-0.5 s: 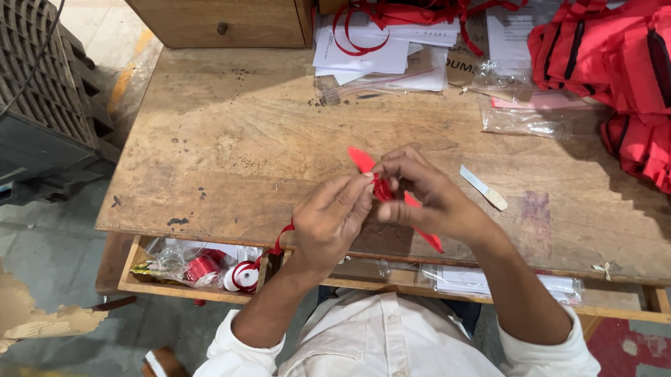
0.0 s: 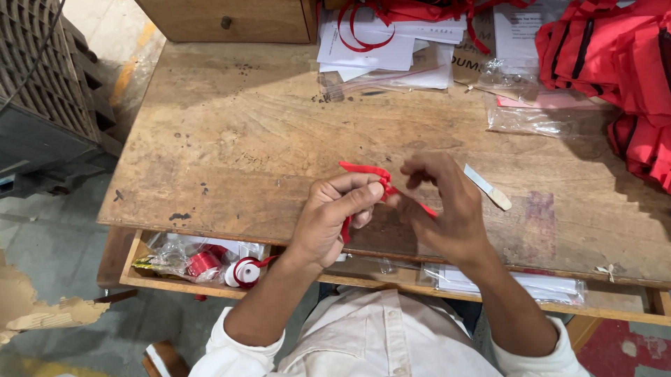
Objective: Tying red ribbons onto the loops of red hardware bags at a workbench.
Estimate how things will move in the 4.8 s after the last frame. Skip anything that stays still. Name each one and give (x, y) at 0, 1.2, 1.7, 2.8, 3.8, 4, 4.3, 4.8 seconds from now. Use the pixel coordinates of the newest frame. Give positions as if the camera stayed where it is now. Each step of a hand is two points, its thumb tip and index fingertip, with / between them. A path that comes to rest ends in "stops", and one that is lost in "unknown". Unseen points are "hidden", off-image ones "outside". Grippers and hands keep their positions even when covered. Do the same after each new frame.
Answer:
small red fabric bag: (380, 182) (401, 188) (400, 212) (408, 221) (405, 218) (406, 228) (409, 228) (419, 228)
thin red ribbon: (345, 230) (262, 281) (267, 275) (270, 277) (367, 240) (368, 239) (281, 271) (293, 269)
left hand: (373, 189)/(382, 187) (381, 202)/(387, 192) (392, 216)/(389, 196) (396, 216)/(401, 194) (394, 207)/(404, 207) (398, 207)/(408, 207) (408, 215)/(416, 209) (408, 214)/(413, 209)
right hand: (392, 197)/(403, 173) (397, 224)/(393, 207) (406, 206)/(402, 189) (420, 200)/(414, 194) (407, 222)/(421, 191) (420, 223)/(431, 213) (425, 219)/(432, 206) (451, 215)/(457, 213)

